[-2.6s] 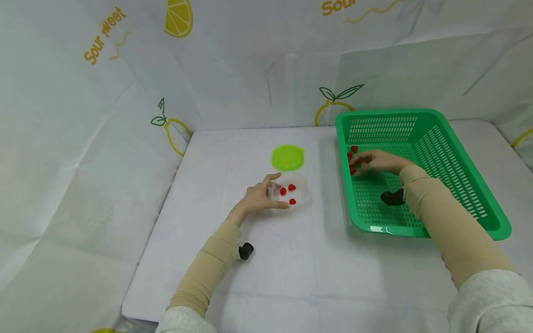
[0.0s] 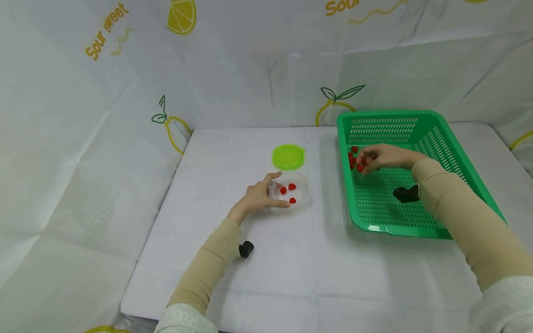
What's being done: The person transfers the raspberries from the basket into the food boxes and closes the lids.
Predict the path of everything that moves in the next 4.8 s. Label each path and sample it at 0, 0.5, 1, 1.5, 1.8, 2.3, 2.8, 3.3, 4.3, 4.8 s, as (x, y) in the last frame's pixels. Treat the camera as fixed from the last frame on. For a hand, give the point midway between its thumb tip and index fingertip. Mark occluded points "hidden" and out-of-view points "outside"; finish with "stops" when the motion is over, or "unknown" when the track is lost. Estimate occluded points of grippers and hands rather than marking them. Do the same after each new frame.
red raspberry: (360, 167) (359, 158) (341, 152) (314, 156) (304, 159) (295, 170) (297, 180) (297, 182) (300, 192) (300, 192)
right hand: (367, 169) (367, 158) (348, 153) (320, 156) (309, 158) (300, 170) (303, 180) (303, 183) (302, 180) (304, 169)

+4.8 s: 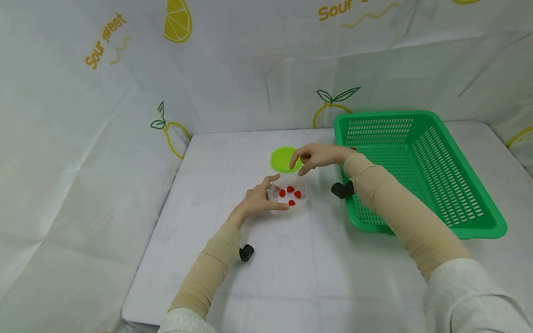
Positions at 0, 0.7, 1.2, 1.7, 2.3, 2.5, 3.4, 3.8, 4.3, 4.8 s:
right hand: (301, 171) (323, 152) (344, 151) (356, 153) (359, 160) (359, 164) (358, 164) (357, 166) (357, 169) (359, 170)

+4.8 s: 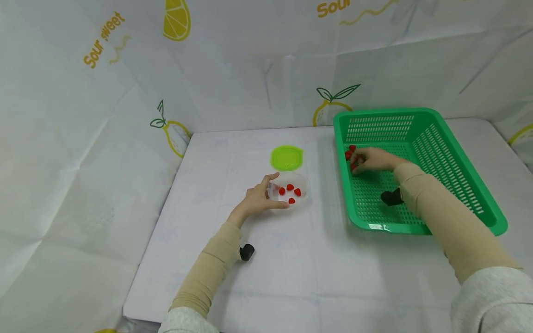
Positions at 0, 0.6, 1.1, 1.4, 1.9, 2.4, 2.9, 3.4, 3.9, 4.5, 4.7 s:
red raspberry: (353, 166) (359, 161) (351, 147) (339, 146) (314, 146) (294, 156) (290, 176) (289, 180) (291, 182) (280, 198) (280, 198)
right hand: (359, 168) (367, 162) (358, 148) (347, 147) (322, 146) (300, 155) (295, 176) stops

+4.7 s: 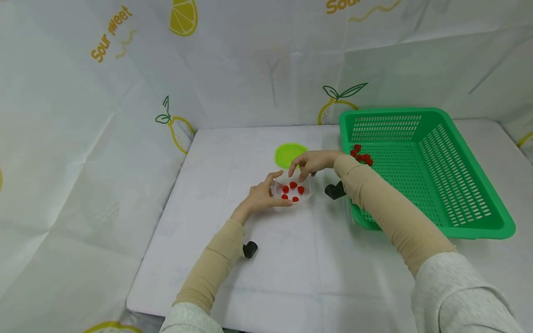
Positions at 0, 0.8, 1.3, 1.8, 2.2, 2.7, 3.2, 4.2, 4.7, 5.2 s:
red raspberry: (369, 162) (369, 162) (369, 162) (369, 162) (369, 162) (369, 162) (369, 164) (371, 164) (371, 150) (362, 141)
right hand: (300, 178) (314, 158) (348, 142) (371, 147) (377, 150) (379, 156) (376, 164) (378, 165) (379, 151) (369, 142)

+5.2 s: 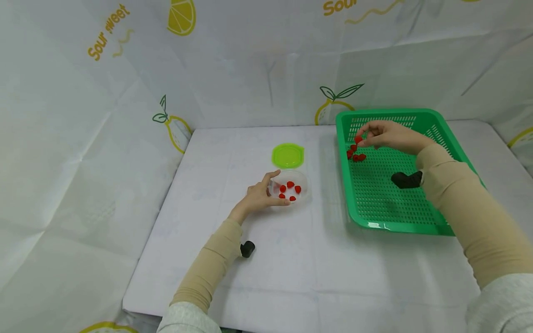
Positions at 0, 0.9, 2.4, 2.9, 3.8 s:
red raspberry: (358, 141) (311, 145) (294, 177) (294, 181) (296, 186)
right hand: (365, 142) (318, 146) (300, 178) stops

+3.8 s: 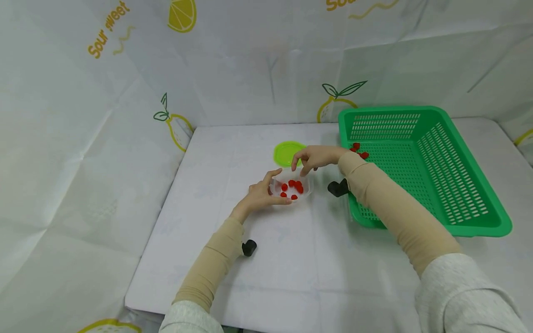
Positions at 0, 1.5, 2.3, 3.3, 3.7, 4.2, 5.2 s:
red raspberry: (365, 155) (365, 155) (365, 155) (365, 159) (365, 160) (368, 158) (354, 141)
right hand: (303, 173) (368, 144) (373, 153) (369, 160) (370, 161) (374, 159) (360, 144)

